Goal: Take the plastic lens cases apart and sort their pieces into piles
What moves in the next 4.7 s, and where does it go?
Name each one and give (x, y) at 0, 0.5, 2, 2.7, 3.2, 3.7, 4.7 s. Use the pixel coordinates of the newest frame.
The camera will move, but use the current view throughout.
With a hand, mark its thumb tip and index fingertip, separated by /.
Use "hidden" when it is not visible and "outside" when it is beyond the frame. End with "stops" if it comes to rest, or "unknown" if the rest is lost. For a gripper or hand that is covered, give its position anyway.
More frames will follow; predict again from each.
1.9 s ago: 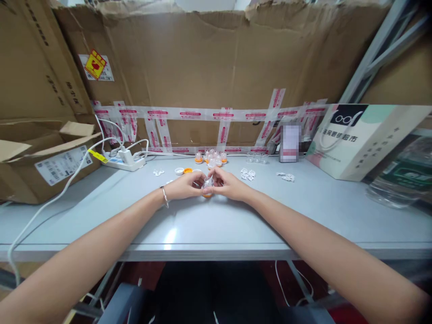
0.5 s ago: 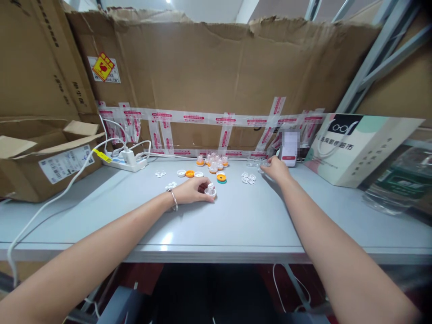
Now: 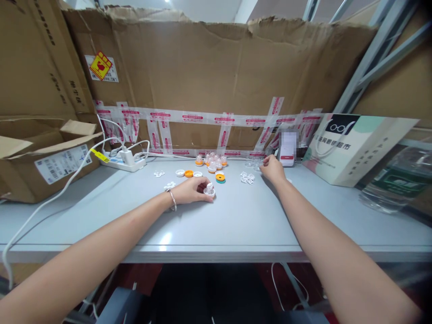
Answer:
white lens basket holder: (210, 186) (210, 186) (215, 176) (214, 166) (213, 170) stops
left hand: (215, 201)/(211, 193) (214, 202)/(212, 192) (217, 201)/(216, 187) (213, 170)/(219, 163) (212, 174)/(219, 169) (212, 175)/(216, 172) (211, 173)/(218, 168)
right hand: (263, 168)/(263, 162) (259, 161)/(258, 160) (212, 176)/(213, 176) (215, 169)/(213, 174) (217, 166)/(210, 169) (216, 170)/(209, 172) (217, 165)/(211, 170)

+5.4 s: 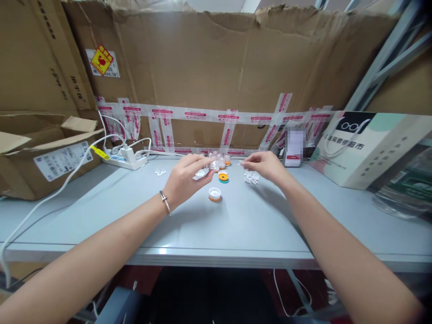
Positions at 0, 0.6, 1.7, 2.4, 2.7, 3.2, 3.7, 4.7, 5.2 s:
white lens basket holder: (213, 167) (214, 165) (216, 168) (218, 170) (219, 170) (219, 171) (214, 166) (217, 167) (242, 162)
white lens basket lid: hidden hidden hidden (219, 171) (220, 171) (220, 171) (230, 160) hidden hidden
left hand: (212, 171)/(217, 163) (211, 168)/(216, 162) (213, 173)/(218, 168) (215, 177)/(222, 168) (216, 177)/(221, 170) (217, 175)/(223, 169) (213, 171)/(215, 165) (216, 173)/(218, 165) (220, 181)/(221, 167)
right hand: (239, 166)/(242, 167) (245, 166)/(249, 167) (217, 170)/(218, 170) (221, 167)/(213, 168) (222, 165)/(215, 169) (222, 168)/(216, 165) (231, 157)/(231, 161) (226, 165)/(223, 174) (244, 161)/(245, 167)

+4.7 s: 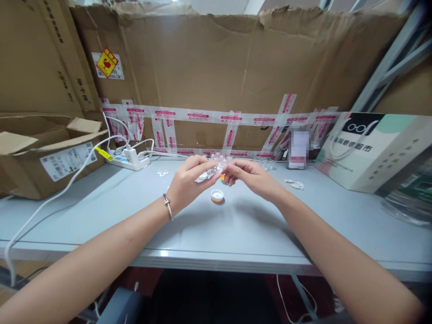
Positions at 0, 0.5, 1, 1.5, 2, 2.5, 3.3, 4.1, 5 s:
white round lens case cap: (217, 194) (217, 194) (217, 194) (218, 194) (219, 193) (222, 179) (174, 169) (181, 170) (181, 170)
white lens basket holder: (220, 169) (244, 163) hidden hidden hidden hidden hidden hidden hidden
left hand: (218, 175)/(221, 167) (222, 184)/(223, 169) (221, 185)/(221, 178) (222, 205)/(215, 193) (219, 203)/(215, 197) (220, 192)/(221, 178) (172, 170)/(172, 170) (210, 185)/(211, 186) (219, 201)/(214, 198)
right hand: (229, 166)/(225, 176) (247, 162)/(248, 169) unknown

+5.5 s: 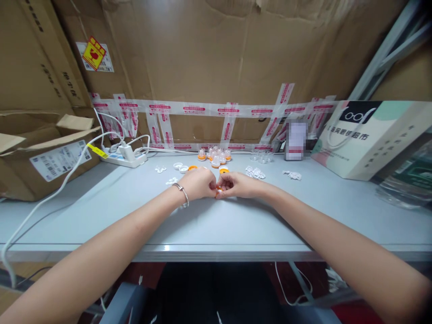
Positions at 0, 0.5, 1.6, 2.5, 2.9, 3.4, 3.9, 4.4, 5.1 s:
small white gear: (216, 190) (175, 166) hidden hidden hidden hidden hidden hidden hidden
small white gear: hidden hidden hidden (219, 189) (220, 189) (221, 171) (196, 160) (185, 186) hidden
left hand: (217, 193)/(211, 192) (175, 166)/(175, 168) (190, 170)/(187, 172) (221, 197)/(216, 191) (223, 197)/(218, 192) (221, 179)/(220, 172) (199, 166)/(197, 165) (183, 186)/(184, 186) (218, 187)/(218, 187)
right hand: (218, 199)/(218, 191) (218, 199)/(218, 191) (219, 199)/(218, 190) (220, 195)/(220, 192) (220, 194)/(221, 192) (224, 174)/(223, 174) (221, 172)/(220, 172) (221, 197)/(219, 185) (219, 195)/(220, 191)

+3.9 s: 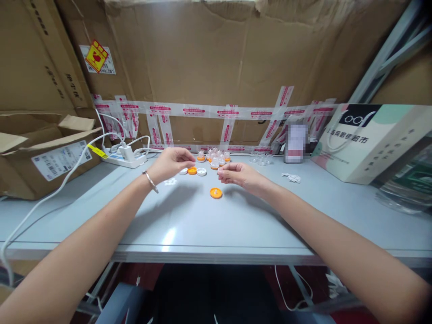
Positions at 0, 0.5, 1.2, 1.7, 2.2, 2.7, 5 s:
small white gear: (194, 161) (183, 187) hidden hidden hidden hidden hidden
left hand: (197, 167)/(196, 166) (181, 187)/(182, 187) (215, 189)/(215, 189) (216, 189)/(209, 191) stops
right hand: (218, 173)/(218, 174) (218, 199)/(217, 187) (216, 197)/(218, 193) (216, 197)/(218, 193) (216, 197)/(218, 194) (216, 197)/(218, 193) (217, 197)/(216, 189)

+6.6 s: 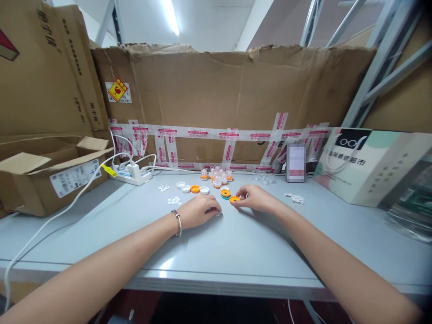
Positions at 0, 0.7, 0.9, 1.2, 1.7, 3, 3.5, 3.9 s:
small white center gear: (220, 213) (176, 188) (176, 188) hidden hidden hidden hidden hidden
assembled orange and clear lens case: (205, 175) (205, 175) (205, 175) (205, 175) (205, 175) (220, 201) (222, 205) (221, 205)
left hand: (219, 212)/(223, 214) (172, 189)/(177, 189) (170, 189)/(176, 188) (168, 188)/(173, 187) (198, 180)/(196, 173) (221, 207)/(231, 194) (222, 213)/(224, 196) (222, 211)/(224, 196)
right hand: (234, 204)/(237, 200) (229, 203)/(236, 200) (228, 204)/(236, 200) (227, 203)/(236, 200) (227, 201)/(237, 200) (229, 198)/(225, 195) (220, 211)/(221, 204) (219, 210)/(222, 205)

